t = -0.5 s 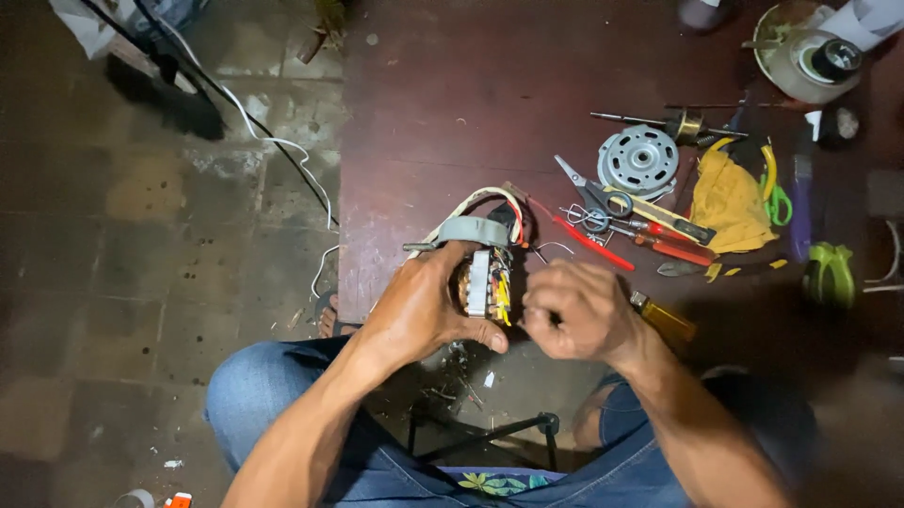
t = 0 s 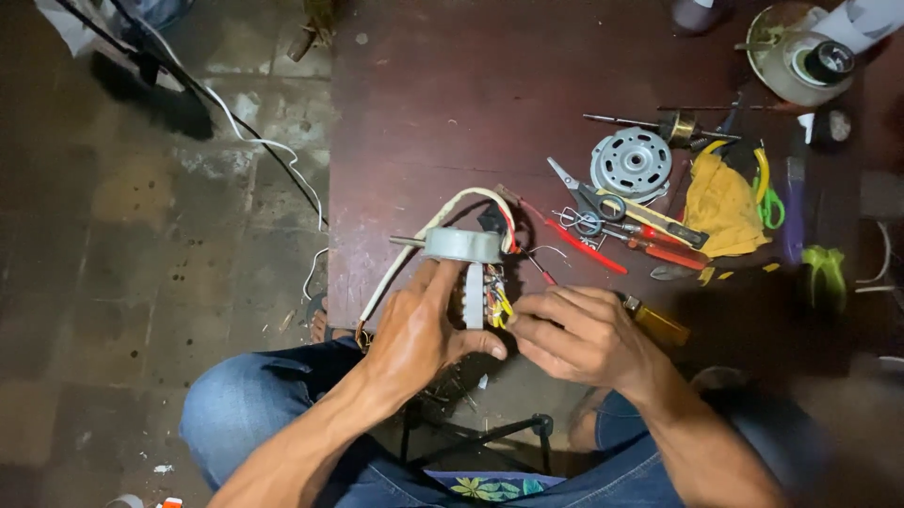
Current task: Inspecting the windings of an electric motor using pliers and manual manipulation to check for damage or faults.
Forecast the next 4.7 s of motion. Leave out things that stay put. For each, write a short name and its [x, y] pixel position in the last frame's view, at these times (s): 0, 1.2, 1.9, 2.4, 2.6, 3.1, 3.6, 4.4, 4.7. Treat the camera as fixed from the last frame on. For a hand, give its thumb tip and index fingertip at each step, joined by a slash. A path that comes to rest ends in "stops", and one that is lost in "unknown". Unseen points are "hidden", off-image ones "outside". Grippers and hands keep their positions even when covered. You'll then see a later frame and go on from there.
electric motor with grey housing and attached wires: [469, 270] [464, 256] stops
left hand: [504, 355]/[468, 239] [492, 295]/[481, 281] [491, 295]/[488, 285] [490, 292]/[489, 283] [499, 292]/[496, 282] [497, 288]/[498, 286] [494, 286]/[496, 287] [467, 269]/[481, 263] [496, 284]/[498, 281]
right hand: [514, 325]/[510, 330] [530, 278]/[512, 268] [521, 273]/[512, 274] [522, 271]/[513, 269] [522, 270]/[514, 270] [523, 270]/[520, 275] [522, 265]/[515, 263] [515, 269]/[499, 262] [517, 269]/[507, 270]

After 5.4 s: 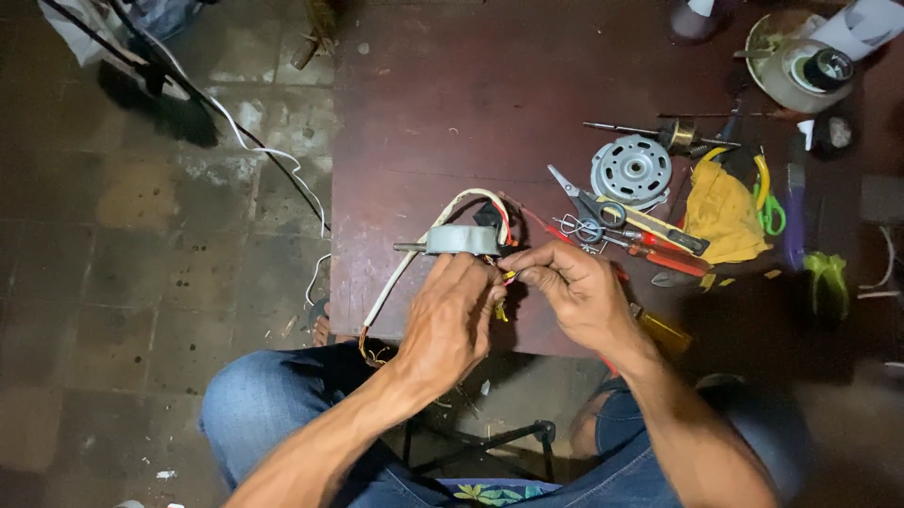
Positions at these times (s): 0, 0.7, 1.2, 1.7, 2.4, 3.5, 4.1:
left hand: [494, 292]/[494, 301] [501, 291]/[495, 293] [487, 283]/[499, 274] [489, 286]/[500, 277] [497, 289]/[502, 287] stops
right hand: [524, 265]/[512, 267] [536, 256]/[550, 232] [523, 287]/[513, 271] [525, 278]/[512, 277] [537, 262]/[523, 275] [524, 274]/[526, 254] [510, 287]/[534, 253]

